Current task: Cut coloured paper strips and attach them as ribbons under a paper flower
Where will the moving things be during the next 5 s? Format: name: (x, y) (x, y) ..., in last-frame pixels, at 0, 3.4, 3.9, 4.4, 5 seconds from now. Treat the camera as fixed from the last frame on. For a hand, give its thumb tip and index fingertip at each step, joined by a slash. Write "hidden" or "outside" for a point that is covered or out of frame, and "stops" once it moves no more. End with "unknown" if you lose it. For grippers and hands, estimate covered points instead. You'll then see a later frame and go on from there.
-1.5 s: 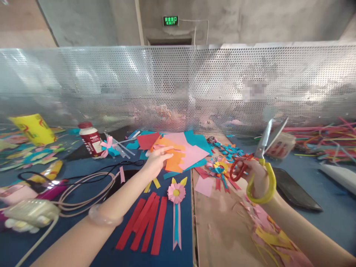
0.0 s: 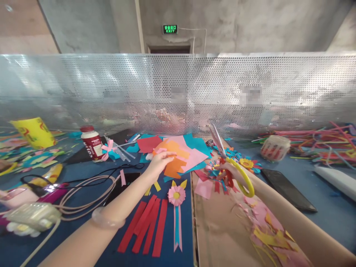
scissors with red and yellow handles: (226, 159) (227, 159) (216, 155) (227, 147) (204, 170)
orange paper sheet with cutouts: (173, 156) (175, 172) (178, 165) (184, 149) (157, 116)
left hand: (174, 158)/(176, 155) (173, 149)/(182, 146) (192, 168)/(202, 182) (182, 144)/(186, 143) (157, 118)/(156, 109)
right hand: (218, 166)/(216, 170) (207, 163)/(214, 163) (200, 154)/(202, 153) (206, 152)/(212, 151) (190, 173)/(191, 175)

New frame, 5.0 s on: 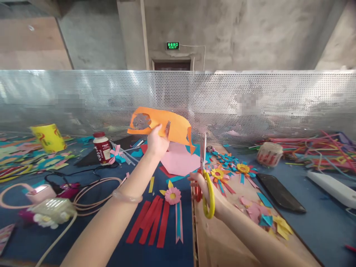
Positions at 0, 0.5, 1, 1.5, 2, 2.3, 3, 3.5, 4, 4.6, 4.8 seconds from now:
scissors with red and yellow handles: (202, 171) (197, 157) (205, 153) (201, 154) (194, 166) (187, 169) (188, 179) (192, 176) (187, 183) stops
orange paper sheet with cutouts: (162, 124) (144, 123) (149, 124) (154, 127) (151, 128) (151, 128) (161, 130) (169, 139) (171, 160) (173, 159) (173, 156)
left hand: (163, 125)/(162, 118) (142, 121)/(142, 114) (147, 122)/(147, 115) (153, 126)/(153, 119) (150, 127)/(151, 121) (151, 126)/(153, 121) (161, 126)/(166, 122) (170, 138)/(177, 135) (179, 163)/(178, 163) (182, 166)/(180, 171) (181, 164)/(181, 168)
right hand: (190, 173)/(192, 176) (197, 166)/(198, 169) (205, 164)/(204, 163) (203, 173)/(201, 167) (197, 179)/(194, 179) (200, 184)/(188, 187) (189, 202)/(183, 200) (190, 197)/(184, 194) (185, 195)/(178, 199) (187, 197)/(179, 200) (187, 199)/(180, 200)

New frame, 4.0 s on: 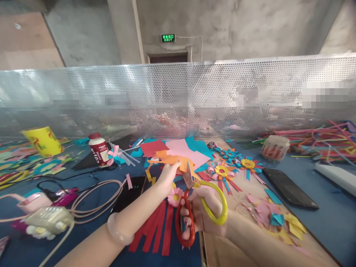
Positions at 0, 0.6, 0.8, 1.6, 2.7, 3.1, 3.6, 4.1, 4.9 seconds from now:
scissors with red and yellow handles: (191, 185) (192, 184) (192, 184) (195, 183) (199, 179) stops
orange paper sheet with cutouts: (172, 159) (175, 158) (174, 155) (173, 141) (176, 136) (178, 134) stops
left hand: (181, 162)/(180, 162) (184, 165)/(183, 171) (184, 163)/(183, 168) (184, 151)/(187, 162) unknown
right hand: (190, 198)/(182, 202) (192, 200)/(183, 203) (192, 202)/(184, 203) (191, 206)/(189, 206) (195, 201)/(194, 196) (196, 202)/(194, 194) (194, 200)/(193, 194) (196, 198)/(196, 197) (193, 188)/(196, 198)

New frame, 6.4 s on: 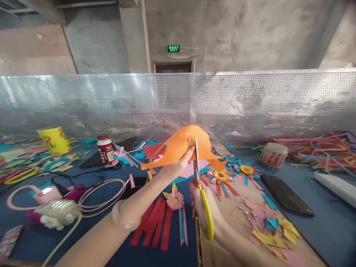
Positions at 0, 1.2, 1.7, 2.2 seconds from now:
left hand: (193, 149)/(193, 143) (191, 156)/(194, 152) (191, 153)/(189, 164) (186, 146)/(189, 145)

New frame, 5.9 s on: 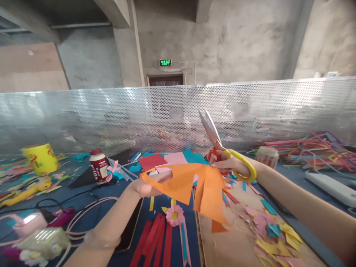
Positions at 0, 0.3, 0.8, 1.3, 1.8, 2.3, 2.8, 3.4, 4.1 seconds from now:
scissors with red and yellow handles: (221, 150) (209, 153) (194, 170) (197, 177) (195, 191) (194, 191) (200, 188) stops
orange paper sheet with cutouts: (188, 183) (193, 177) (173, 172) (169, 164) (164, 154) (172, 156) (184, 163) (185, 164) (186, 165)
left hand: (157, 186)/(178, 177) (182, 169)/(179, 172) (170, 168)/(161, 174) unknown
right hand: (212, 166)/(216, 164) (209, 165)/(210, 161) (195, 181)/(196, 183) (207, 188)/(199, 192) (190, 209)/(190, 212) (190, 206)/(191, 212) (194, 199)/(195, 204) stops

